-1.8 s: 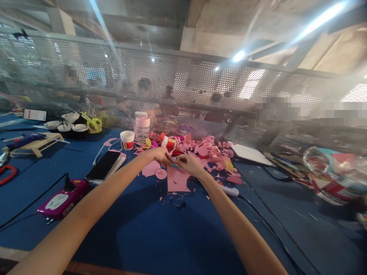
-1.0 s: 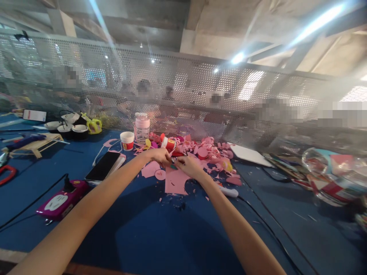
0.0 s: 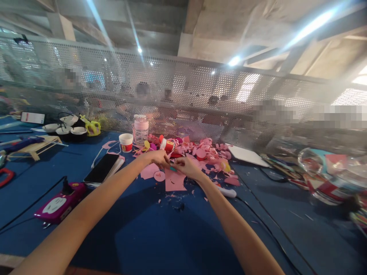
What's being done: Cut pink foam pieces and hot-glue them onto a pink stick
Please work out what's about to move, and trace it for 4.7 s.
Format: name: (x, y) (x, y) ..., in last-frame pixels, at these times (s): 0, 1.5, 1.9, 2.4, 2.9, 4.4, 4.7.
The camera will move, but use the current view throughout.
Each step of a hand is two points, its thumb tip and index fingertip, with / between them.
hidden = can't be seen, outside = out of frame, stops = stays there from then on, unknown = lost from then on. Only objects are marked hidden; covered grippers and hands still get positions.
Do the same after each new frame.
thin pink stick: (174, 162) (174, 168) (173, 169) (173, 168) (174, 168) stops
right hand: (171, 163)/(175, 169) (175, 166)/(178, 172) (175, 168)/(176, 169) (175, 165)/(182, 172) (175, 166)/(179, 172) (176, 168)/(179, 171) (177, 166)/(184, 172)

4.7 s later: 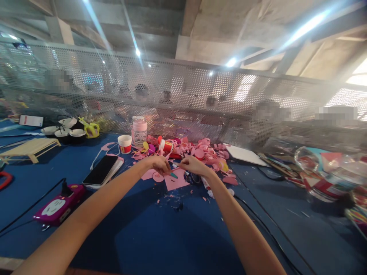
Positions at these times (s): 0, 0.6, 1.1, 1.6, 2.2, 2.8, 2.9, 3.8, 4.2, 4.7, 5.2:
pink rectangular foam sheet: (175, 179) (176, 178) (176, 179) (176, 178) (176, 176) (174, 181) (172, 180) (167, 193) (173, 198) (174, 193) (171, 199)
thin pink stick: (175, 169) (175, 168) (175, 169) (176, 167) (178, 166) (173, 171) (171, 169) (172, 181) hidden hidden hidden
left hand: (169, 175)/(171, 174) (170, 173)/(172, 171) (170, 174)/(172, 173) (170, 173)/(172, 172) (171, 174)/(171, 171) (171, 178)/(169, 177) (167, 177)/(166, 176) (170, 182)/(170, 184) (168, 192)/(174, 184) (176, 196)/(173, 179) (172, 187)/(168, 170)
right hand: (176, 166)/(183, 172) (178, 166)/(179, 169) (177, 166)/(178, 168) (179, 165)/(180, 169) (181, 168)/(179, 165) (175, 164)/(182, 170) (173, 163)/(183, 172) (178, 180)/(177, 177) (166, 213)/(165, 203) (168, 217)/(166, 207) (174, 209)/(172, 199)

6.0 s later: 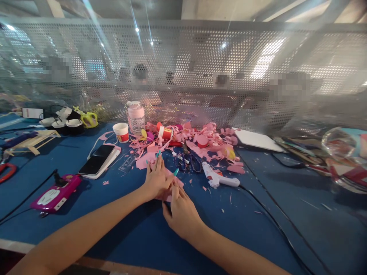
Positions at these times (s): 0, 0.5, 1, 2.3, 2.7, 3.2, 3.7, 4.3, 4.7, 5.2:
pink rectangular foam sheet: (170, 188) (165, 188) (164, 187) (158, 185) (158, 185) (158, 185) (157, 185) (158, 191) (159, 184) (160, 187)
left hand: (173, 175)/(165, 159) (173, 168)/(163, 153) (163, 174)/(162, 158) (164, 173)/(163, 158) (164, 172)/(165, 160) (163, 175)/(165, 163) (161, 177)/(163, 160) (159, 177)/(164, 161) (161, 173)/(158, 154) (159, 178)/(161, 155)
right hand: (167, 202)/(169, 183) (168, 199)/(169, 179) (170, 197)/(169, 177) (165, 189)/(163, 182) (165, 188)/(163, 185) (167, 182)/(167, 168) (164, 183)/(163, 163) stops

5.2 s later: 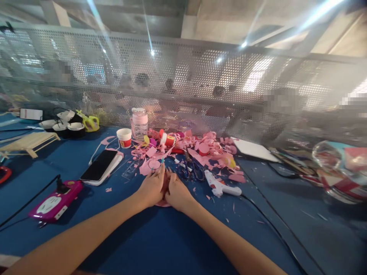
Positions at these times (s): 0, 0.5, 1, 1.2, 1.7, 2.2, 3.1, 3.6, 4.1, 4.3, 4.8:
pink rectangular foam sheet: (164, 196) (171, 188) (171, 189) (169, 188) (164, 198) (165, 197) (164, 195) (163, 199) stops
left hand: (163, 186)/(166, 163) (169, 184)/(169, 170) (167, 181)/(163, 160) (167, 181)/(165, 162) (168, 182)/(167, 165) (165, 185)/(167, 168) (169, 186)/(169, 169) (165, 187)/(165, 161) (160, 186)/(159, 160) (159, 188)/(159, 161) (160, 187)/(164, 163)
right hand: (169, 191)/(168, 171) (163, 206)/(168, 186) (157, 209)/(165, 191) (161, 198)/(167, 181) (168, 184)/(168, 179) (168, 185)/(169, 183) (170, 189)/(169, 182) (170, 192)/(169, 170) (167, 187)/(167, 169) stops

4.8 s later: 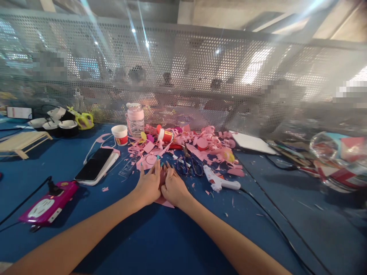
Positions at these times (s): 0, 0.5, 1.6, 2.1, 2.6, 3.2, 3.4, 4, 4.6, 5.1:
left hand: (158, 185)/(162, 160) (158, 185)/(161, 160) (157, 188)/(165, 162) (157, 190)/(168, 165) (163, 189)/(168, 167) (163, 190)/(170, 172) (162, 192)/(171, 172) (160, 194)/(172, 176) (160, 193)/(169, 175) (161, 197)/(171, 180)
right hand: (166, 186)/(164, 167) (167, 187)/(165, 167) (165, 187)/(162, 168) (160, 191)/(161, 167) (161, 195)/(161, 170) (162, 193)/(163, 169) (161, 195)/(162, 169) (165, 197)/(164, 173) (165, 196)/(163, 173) (168, 202)/(165, 178)

